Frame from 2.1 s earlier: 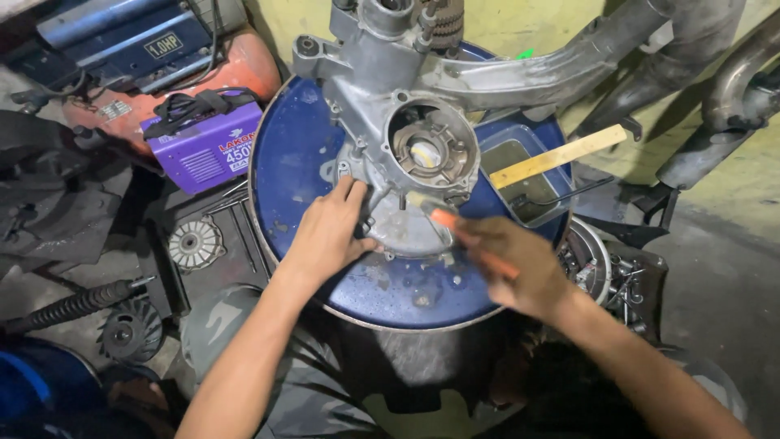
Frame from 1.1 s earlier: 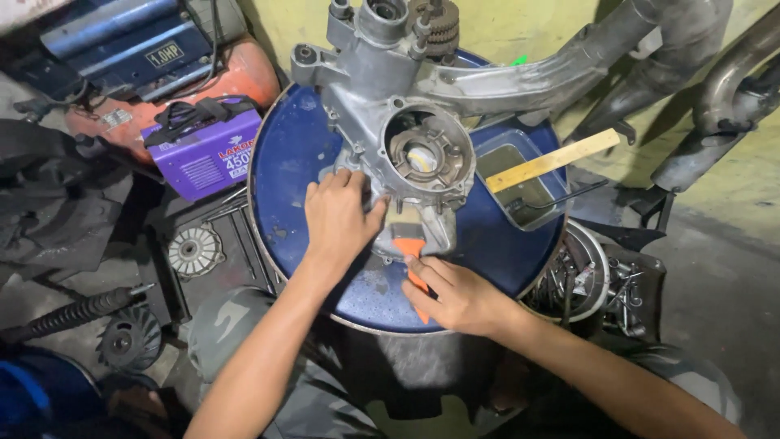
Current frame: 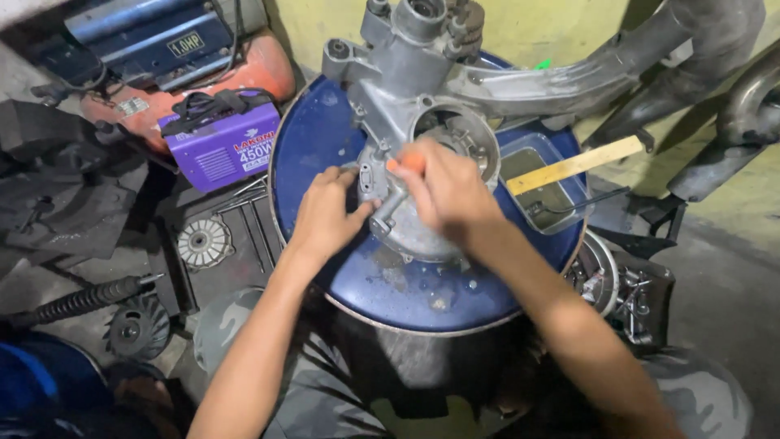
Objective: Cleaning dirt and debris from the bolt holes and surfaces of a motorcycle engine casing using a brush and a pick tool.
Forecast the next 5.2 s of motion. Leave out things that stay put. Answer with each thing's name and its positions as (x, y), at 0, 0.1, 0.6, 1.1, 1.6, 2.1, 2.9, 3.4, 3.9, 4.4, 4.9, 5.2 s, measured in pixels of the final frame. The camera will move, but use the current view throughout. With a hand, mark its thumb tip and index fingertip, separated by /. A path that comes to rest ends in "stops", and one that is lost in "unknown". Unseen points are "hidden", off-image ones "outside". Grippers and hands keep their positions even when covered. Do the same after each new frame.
orange-handled paintbrush: (402, 166) (395, 141) (369, 150) (364, 149) (353, 126) (373, 129) (337, 192) (323, 148) (363, 99) (423, 117) (413, 62) (422, 57)
left hand: (371, 207)/(357, 173) (372, 205)/(357, 171) (365, 216)/(357, 182) (366, 220)/(358, 183) (367, 216)/(358, 181) (368, 209)/(356, 177) (354, 193)/(357, 183) (365, 203)/(354, 184) (368, 203)/(363, 170) (379, 206)/(371, 160) (374, 206)/(374, 154) (372, 207)/(373, 160)
right hand: (395, 168)/(403, 171) (387, 140)/(399, 143) (361, 148)/(372, 146) (359, 144)/(365, 136) (347, 136)/(354, 126) (366, 133)/(377, 134) (351, 179)/(347, 179) (336, 158)/(340, 146) (354, 117)/(358, 102) (428, 107)/(425, 106) (412, 49)/(417, 56) (416, 54)/(420, 40)

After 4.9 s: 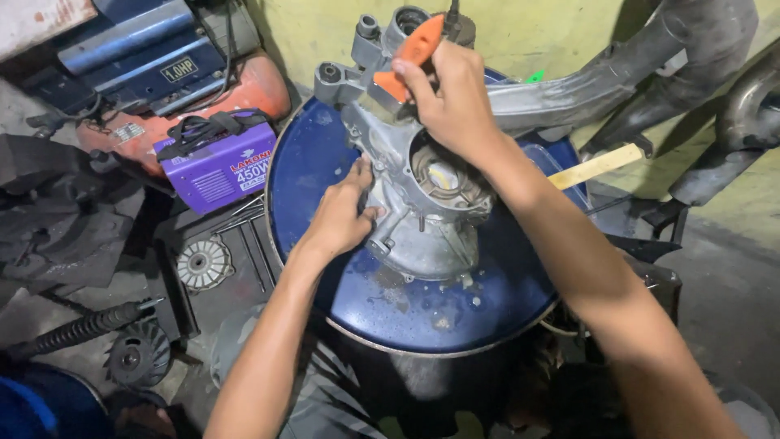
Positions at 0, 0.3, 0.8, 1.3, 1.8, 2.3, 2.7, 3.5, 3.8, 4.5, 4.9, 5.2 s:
orange-handled paintbrush: (400, 76) (408, 70) (326, 58) (349, 69) (357, 119) (409, 82) (402, 159) (487, 113) (581, 146) (491, 89) (408, 152) (408, 150)
left hand: (370, 216)/(368, 165) (369, 218)/(367, 171) (371, 217)/(367, 171) (379, 216)/(369, 166) (381, 216)/(369, 171) (377, 162)/(355, 115) (385, 176)/(362, 123) (388, 177)/(363, 123) (384, 179)/(365, 124) (379, 180)/(360, 123) (383, 179)/(362, 122) (384, 190)/(361, 123)
right hand: (398, 62)/(403, 69) (402, 67)/(405, 53) (318, 69)/(320, 53) (345, 79)/(345, 70) (355, 127)/(357, 121) (402, 89)/(405, 75) (406, 189)/(395, 165) (487, 123)/(494, 121) (575, 154)/(580, 145) (487, 103)/(491, 74) (404, 163)/(395, 141) (406, 156)/(393, 144)

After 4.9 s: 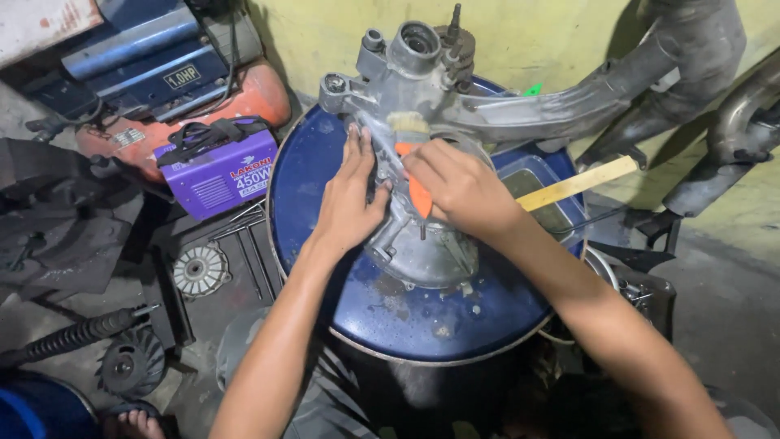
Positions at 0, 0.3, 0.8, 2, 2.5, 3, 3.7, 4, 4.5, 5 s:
orange-handled paintbrush: (413, 161) (413, 159) (414, 148) (414, 147) (331, 85) (322, 62) (335, 22) (357, 132) (352, 82) (367, 76)
left hand: (386, 187)/(366, 131) (387, 198)/(365, 131) (389, 200)/(365, 132) (389, 199)/(364, 129) (386, 201)/(367, 135) (385, 201)/(362, 133) (385, 201)/(363, 130) (388, 202)/(378, 163) (384, 202)/(363, 139) (385, 202)/(361, 131)
right hand: (410, 171)/(400, 150) (412, 165)/(399, 153) (414, 160)/(401, 151) (410, 151)/(412, 140) (347, 86)/(351, 73) (323, 67)/(328, 62) (336, 43)/(340, 24) (356, 137)/(358, 137) (357, 100)/(344, 73) (372, 91)/(361, 57)

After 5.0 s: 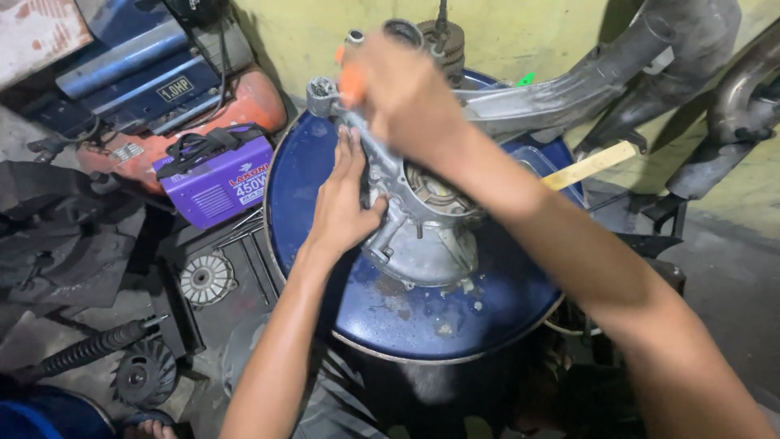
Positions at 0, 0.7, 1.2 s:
orange-handled paintbrush: (350, 76) (383, 140) (402, 138)
right hand: (356, 90)/(341, 57) (375, 149)/(369, 148) (399, 149)/(392, 143)

